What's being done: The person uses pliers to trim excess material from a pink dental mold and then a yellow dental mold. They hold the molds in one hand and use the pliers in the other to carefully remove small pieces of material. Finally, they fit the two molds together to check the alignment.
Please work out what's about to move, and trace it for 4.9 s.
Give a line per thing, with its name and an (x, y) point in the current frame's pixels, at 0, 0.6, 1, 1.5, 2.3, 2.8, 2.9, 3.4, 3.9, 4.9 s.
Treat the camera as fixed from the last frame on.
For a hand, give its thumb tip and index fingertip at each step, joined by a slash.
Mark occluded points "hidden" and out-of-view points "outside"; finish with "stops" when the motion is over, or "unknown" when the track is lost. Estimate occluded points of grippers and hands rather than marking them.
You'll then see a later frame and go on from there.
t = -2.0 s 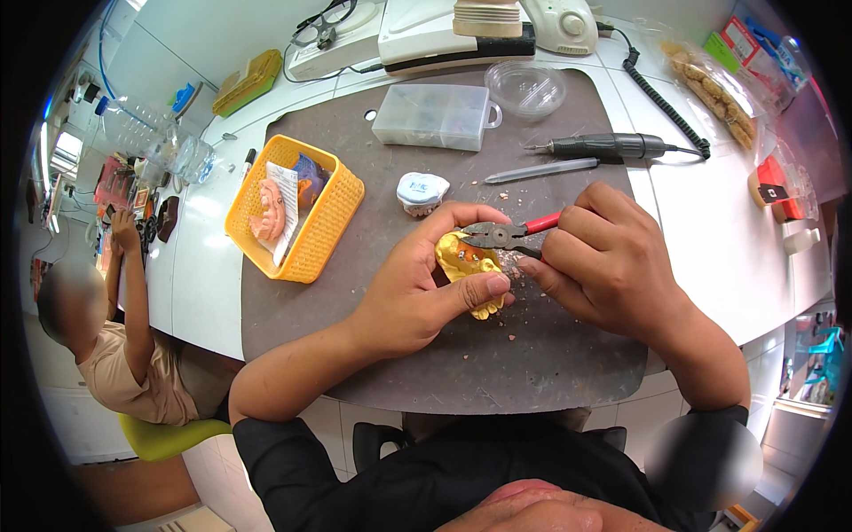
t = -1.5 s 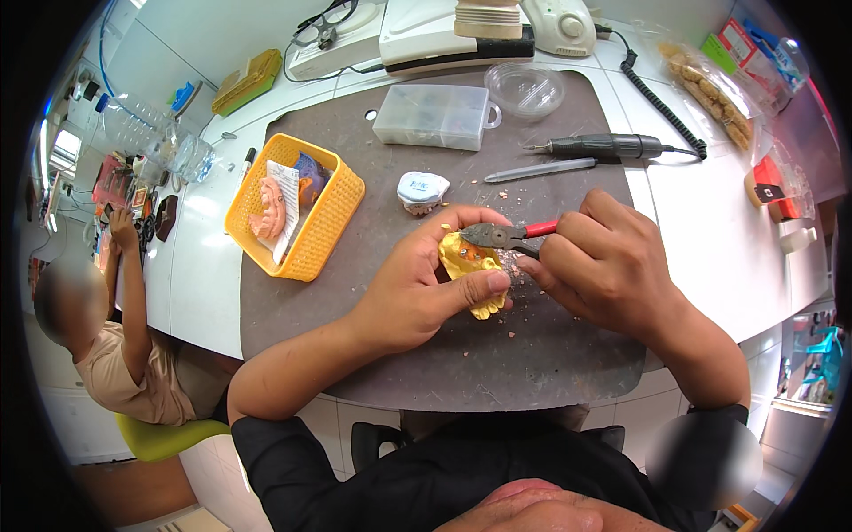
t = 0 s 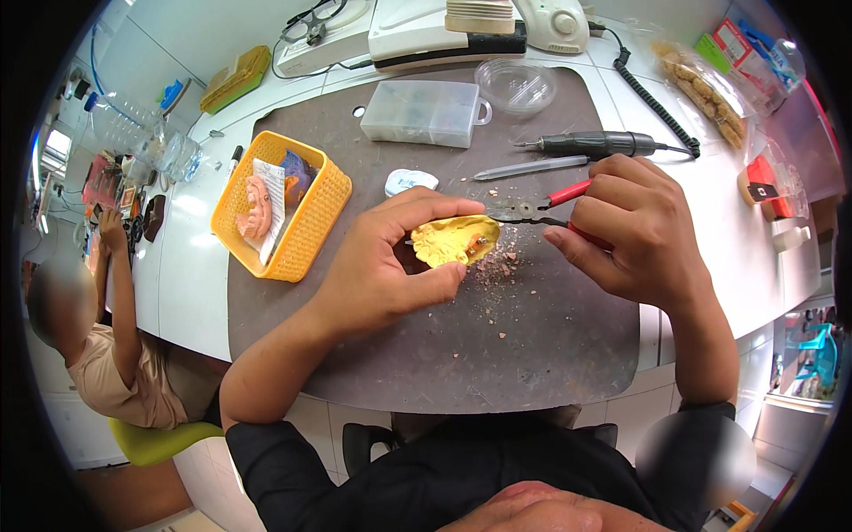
yellow dental mold: (454, 239) (450, 240) (449, 233) (468, 238) (474, 241) (454, 228) (448, 223) (454, 214) (459, 226) (445, 230)
left hand: (457, 280)/(476, 214) (459, 277)/(474, 212) (459, 271)/(470, 206) (474, 271)/(477, 206) (471, 267)/(485, 203) (448, 250)/(469, 188) (439, 238)/(462, 182) (454, 230)/(465, 172) (471, 262)/(462, 191) (477, 257)/(478, 185)
right hand: (559, 235)/(591, 232) (549, 236)/(584, 239) (549, 234)/(590, 234) (544, 242)/(587, 237) (540, 246)/(581, 247) (549, 237)/(581, 229) (547, 240)/(581, 232) (548, 239)/(586, 234) (544, 243)/(586, 244) (549, 233)/(585, 228)

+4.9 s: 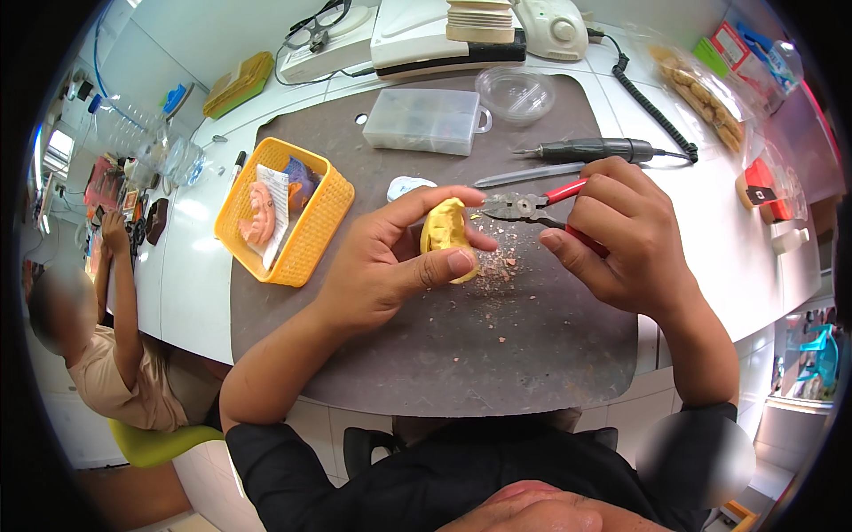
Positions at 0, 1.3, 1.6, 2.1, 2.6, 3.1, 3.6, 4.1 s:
yellow dental mold: (446, 237) (443, 254) (443, 254) (438, 249) (438, 239) (430, 233) (449, 229) (443, 241)
red-handled cutting pliers: (535, 207) (528, 234) (525, 241) (524, 245) (531, 225) (525, 222) (531, 214) (517, 240)
left hand: (477, 263)/(478, 192) (469, 287)/(469, 244) (467, 285)/(468, 242) (454, 281)/(467, 242) (462, 267)/(455, 223) (461, 261)/(461, 203) (466, 273)/(462, 189) (471, 291)/(451, 200)
right hand: (547, 239)/(583, 234) (547, 257)/(581, 248) (547, 264)/(582, 256) (547, 267)/(592, 257) (555, 255)/(589, 249) (557, 256)/(581, 249) (562, 249)/(587, 245) (556, 270)/(589, 267)

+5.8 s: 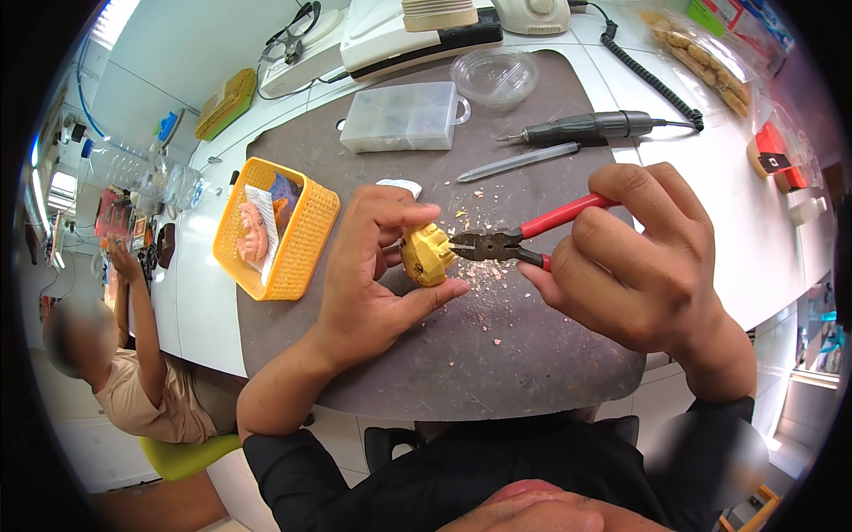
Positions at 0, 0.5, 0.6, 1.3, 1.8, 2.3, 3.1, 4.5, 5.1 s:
left hand: (459, 292)/(434, 208) (468, 304)/(437, 213) (467, 305)/(438, 213) (463, 299)/(445, 217) (460, 298)/(448, 217) (461, 291)/(443, 203) (456, 290)/(445, 214) (448, 295)/(429, 232) (448, 291)/(431, 236)
right hand: (559, 269)/(592, 265) (551, 273)/(584, 270) (553, 272)/(582, 269) (554, 277)/(583, 272) (546, 273)/(579, 273) (547, 265)/(586, 264) (547, 270)/(577, 270) stops

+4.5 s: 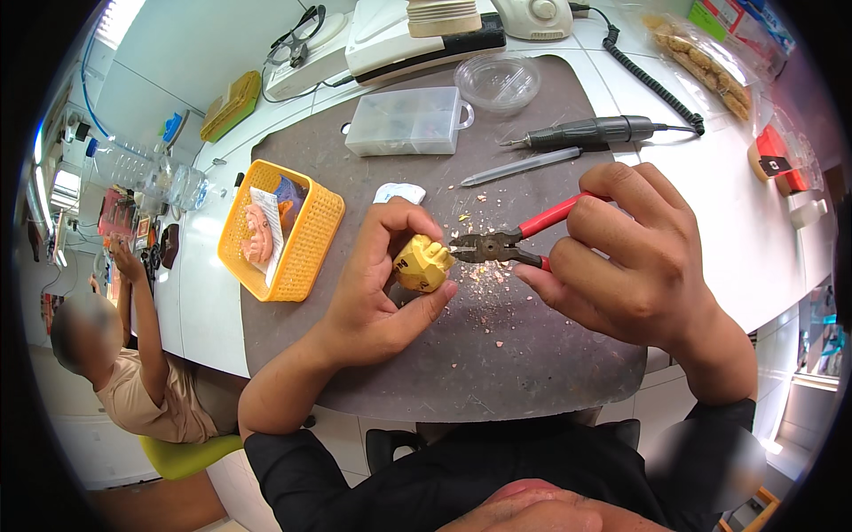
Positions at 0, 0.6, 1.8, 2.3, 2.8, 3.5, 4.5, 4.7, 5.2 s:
yellow dental mold: (422, 263) (423, 265) (426, 266) (430, 252) (409, 265) (425, 284) (414, 303) (428, 305) (434, 307)
red-handled cutting pliers: (507, 246) (508, 250) (505, 254) (514, 230) (503, 235) (494, 239) (492, 286) (491, 284) (490, 271)
left hand: (451, 298)/(433, 235) (451, 294)/(434, 239) (426, 274)/(419, 251) (451, 284)/(428, 219) (385, 306)/(425, 228) (402, 318)/(434, 221) (420, 326)/(410, 277) (428, 339)/(414, 270) (430, 350)/(417, 266)
right hand: (544, 270)/(589, 268) (543, 275)/(589, 273) (536, 281)/(580, 270) (542, 258)/(591, 249) (530, 263)/(575, 255) (522, 274)/(565, 260) (521, 305)/(574, 287) (519, 306)/(570, 288) (519, 298)/(563, 285)

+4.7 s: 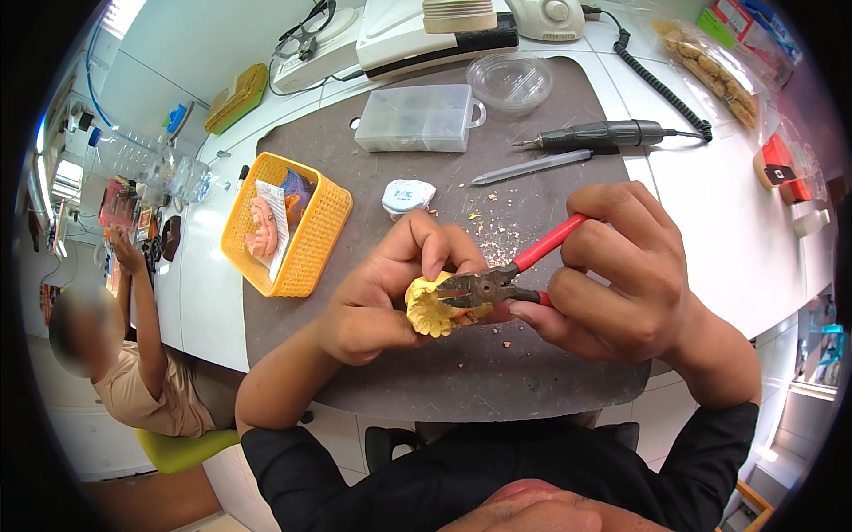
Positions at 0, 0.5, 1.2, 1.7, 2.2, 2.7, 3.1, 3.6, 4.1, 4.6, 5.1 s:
yellow dental mold: (438, 305) (445, 306) (451, 299) (451, 302) (412, 270) (423, 289) (426, 288) (433, 285) (429, 291) (425, 289) (421, 277)
red-handled cutting pliers: (502, 285) (501, 271) (501, 256) (503, 257) (530, 210) (530, 227) (528, 232) (529, 236) (526, 238) (525, 241) (525, 245)
left hand: (436, 338)/(425, 269) (439, 349)/(428, 264) (441, 306)/(422, 238) (443, 326)/(423, 241) (433, 294)/(418, 242) (436, 302)/(433, 265) (436, 297)/(437, 263) (434, 296)/(432, 269) (439, 299)/(438, 284) (440, 303)/(438, 286) (460, 309)/(441, 274)
right hand: (528, 307)/(580, 290) (529, 299)/(574, 287) (528, 286)/(570, 275) (531, 286)/(573, 275) (552, 246)/(596, 241) (555, 257)/(598, 254) (552, 261)/(597, 257) (552, 267)/(596, 260) (552, 268)/(590, 259) stops

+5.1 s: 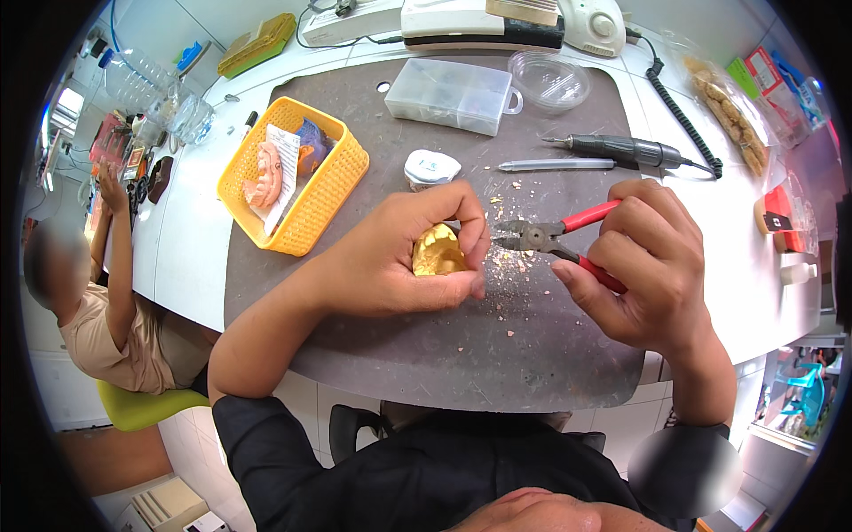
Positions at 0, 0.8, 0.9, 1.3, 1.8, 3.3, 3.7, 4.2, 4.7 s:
yellow dental mold: (438, 251) (432, 248) (434, 258) (427, 264) (432, 252) (468, 227) stops
left hand: (472, 290)/(460, 251) (454, 281)/(460, 234) (430, 238)/(471, 247) (432, 178)/(481, 263) (444, 197)/(476, 231) (483, 287)/(492, 201) (490, 292)/(502, 207) (486, 293)/(491, 198) (485, 290)/(490, 200)

